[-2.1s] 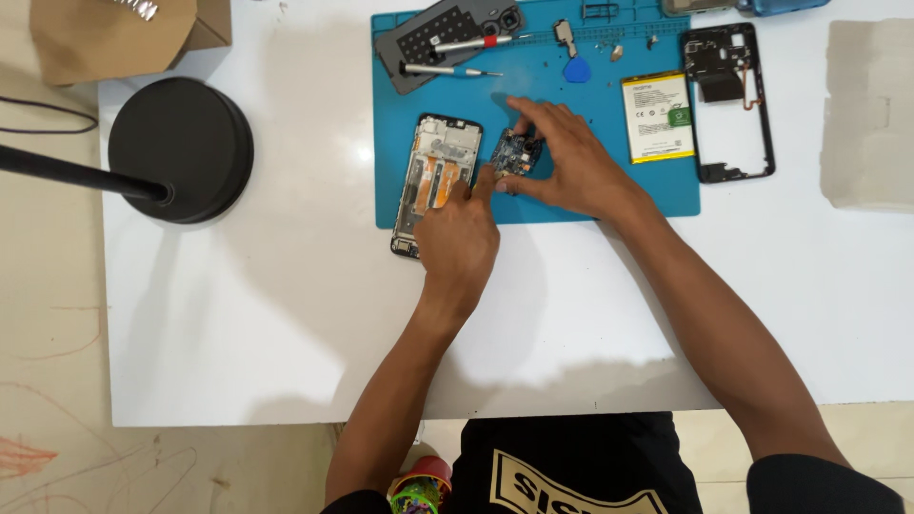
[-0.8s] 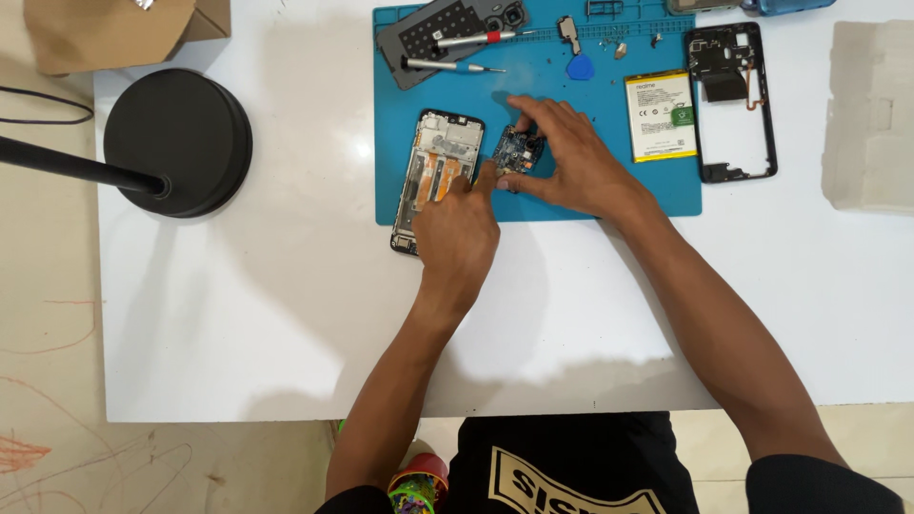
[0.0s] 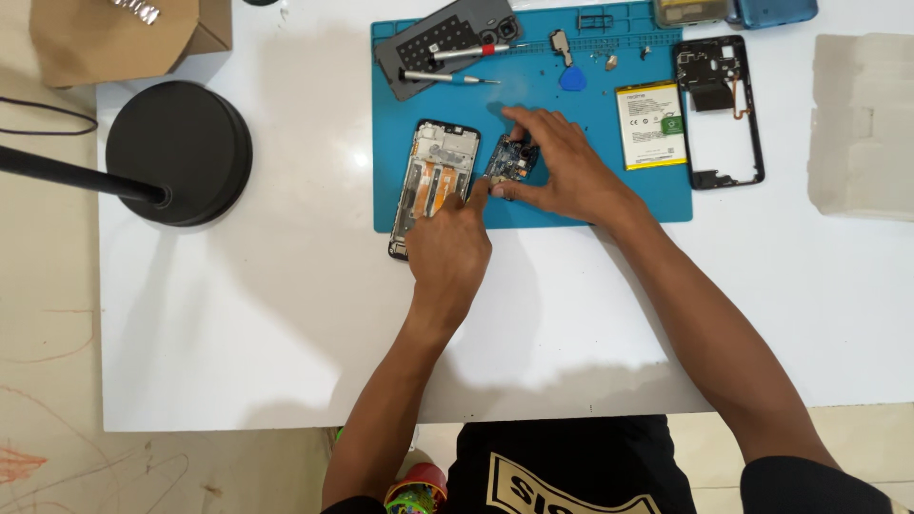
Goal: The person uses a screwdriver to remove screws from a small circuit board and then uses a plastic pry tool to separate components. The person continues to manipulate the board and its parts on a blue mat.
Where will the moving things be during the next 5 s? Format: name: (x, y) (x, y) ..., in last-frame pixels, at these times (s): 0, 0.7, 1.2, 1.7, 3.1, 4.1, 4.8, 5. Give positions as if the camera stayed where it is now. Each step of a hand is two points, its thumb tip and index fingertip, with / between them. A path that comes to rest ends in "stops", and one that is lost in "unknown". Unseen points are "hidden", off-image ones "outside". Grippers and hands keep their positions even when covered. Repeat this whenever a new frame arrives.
left hand: (469, 208)/(481, 176) (471, 210)/(481, 175) (471, 210)/(481, 176) (470, 205)/(481, 171) (446, 163)/(441, 143) (478, 164)/(461, 170) (485, 162)/(479, 161) (486, 162)/(480, 165)
right hand: (497, 202)/(503, 113) (494, 202)/(499, 109) (495, 201)/(502, 111) (497, 199)/(502, 112) (489, 207)/(484, 182) (495, 150)/(497, 82) (488, 161)/(483, 114) (483, 169)/(480, 118)

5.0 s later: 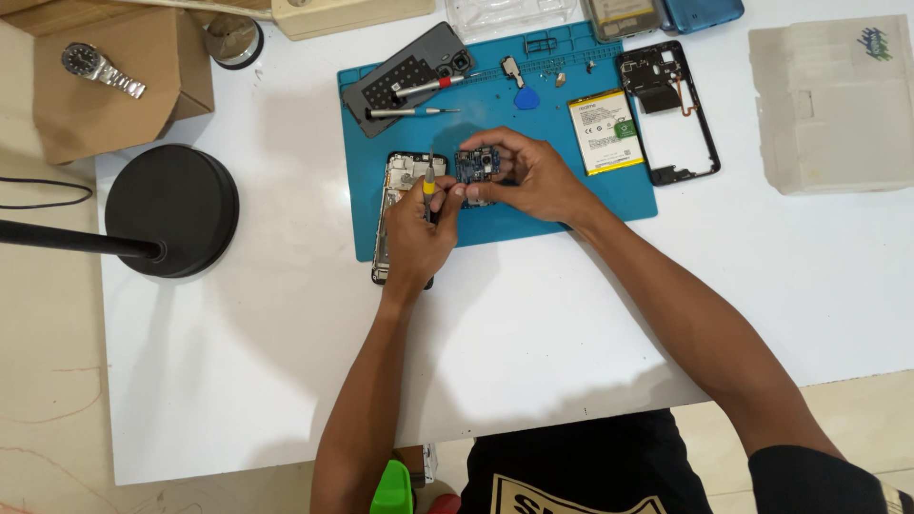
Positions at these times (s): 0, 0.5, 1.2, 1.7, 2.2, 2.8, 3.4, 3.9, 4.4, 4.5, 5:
silver screwdriver with yellow band: (428, 187) (413, 187) (390, 202) (373, 213) (380, 214) (390, 210) (391, 204) (387, 198) (387, 191) (390, 189) (427, 180)
left hand: (464, 184)/(460, 187) (450, 177)/(445, 184) (414, 189)/(403, 208) (413, 175)/(399, 207) (411, 175)/(400, 212) (412, 172)/(402, 208) (410, 176)/(408, 206) (410, 177)/(407, 197) (425, 175)/(409, 202) (431, 179)/(412, 201) (430, 185)/(429, 188)
right hand: (461, 191)/(452, 143) (472, 157)/(458, 140) (482, 156)/(466, 141) (479, 157)/(463, 142) (478, 154)/(464, 142) (475, 156)/(460, 135) (474, 177)/(460, 131) (471, 165)/(457, 134) stops

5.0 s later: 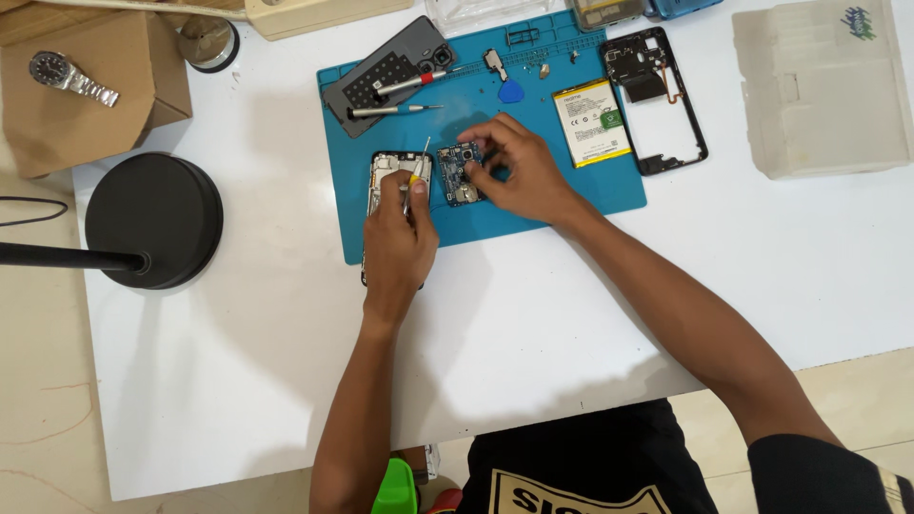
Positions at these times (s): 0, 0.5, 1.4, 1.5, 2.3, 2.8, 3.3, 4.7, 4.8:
silver screwdriver with yellow band: (416, 177) (437, 198) hidden hidden hidden hidden hidden hidden hidden
left hand: (419, 182)/(418, 185) (438, 207)/(432, 189) (443, 226)/(439, 194) (443, 232)/(441, 198) (448, 230)/(443, 193) (458, 215)/(445, 192) (458, 210)/(445, 183) (455, 206)/(445, 174) (459, 200)/(446, 172)
right hand: (456, 163)/(449, 135) (471, 179)/(455, 143) (462, 205)/(455, 153) (463, 205)/(455, 152) (465, 203)/(457, 147) stops

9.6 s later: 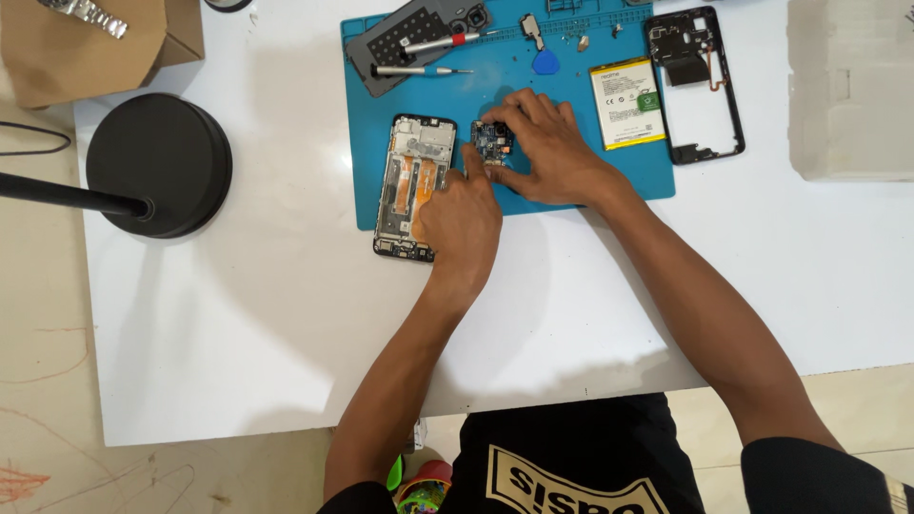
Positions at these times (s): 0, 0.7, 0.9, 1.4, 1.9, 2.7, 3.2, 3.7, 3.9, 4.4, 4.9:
silver screwdriver with yellow band: hidden hidden hidden hidden hidden (483, 157) (451, 144) (453, 155) (450, 151) (435, 147) (414, 152)
left hand: (481, 173)/(463, 138) (485, 170)/(461, 134) (481, 176)/(463, 138) (478, 177)/(463, 140) (479, 171)/(462, 132) (491, 162)/(482, 144) (455, 150)/(450, 136) (460, 162)/(450, 144) (465, 151)/(452, 152) (482, 149)/(462, 157) (445, 140)/(431, 165)
right hand: (483, 180)/(474, 116) (486, 179)/(475, 115) (486, 180)/(477, 117) (485, 181)/(478, 115) (485, 180)/(478, 115) (493, 114)/(492, 120) (514, 77)/(523, 111) (486, 196)/(483, 104) (491, 193)/(488, 100) (493, 163)/(489, 91) (488, 153)/(483, 117)

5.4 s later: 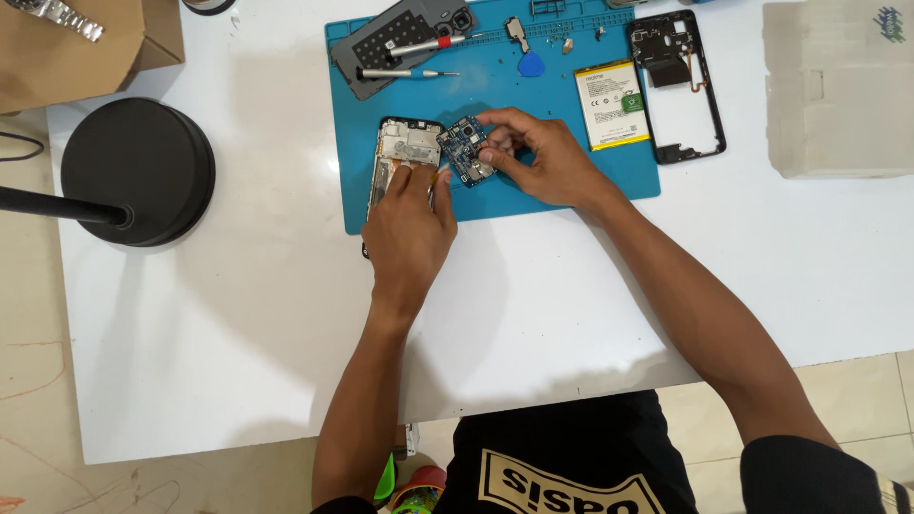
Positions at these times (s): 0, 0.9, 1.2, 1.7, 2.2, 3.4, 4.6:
small blue circuit board: (467, 151) (467, 152) (468, 151) (468, 151) (468, 150) (468, 165) (473, 176)
left hand: (443, 173)/(435, 180) (442, 167)/(437, 183) (445, 170)/(435, 174) (445, 176)/(432, 166) (448, 174)/(441, 167) (451, 179)/(449, 188) (446, 196)/(452, 185)
right hand: (475, 155)/(467, 118) (472, 155)/(466, 118) (472, 153)/(466, 116) (477, 155)/(471, 122) (479, 157)/(474, 123) (467, 178)/(464, 133) (466, 191)/(452, 160)

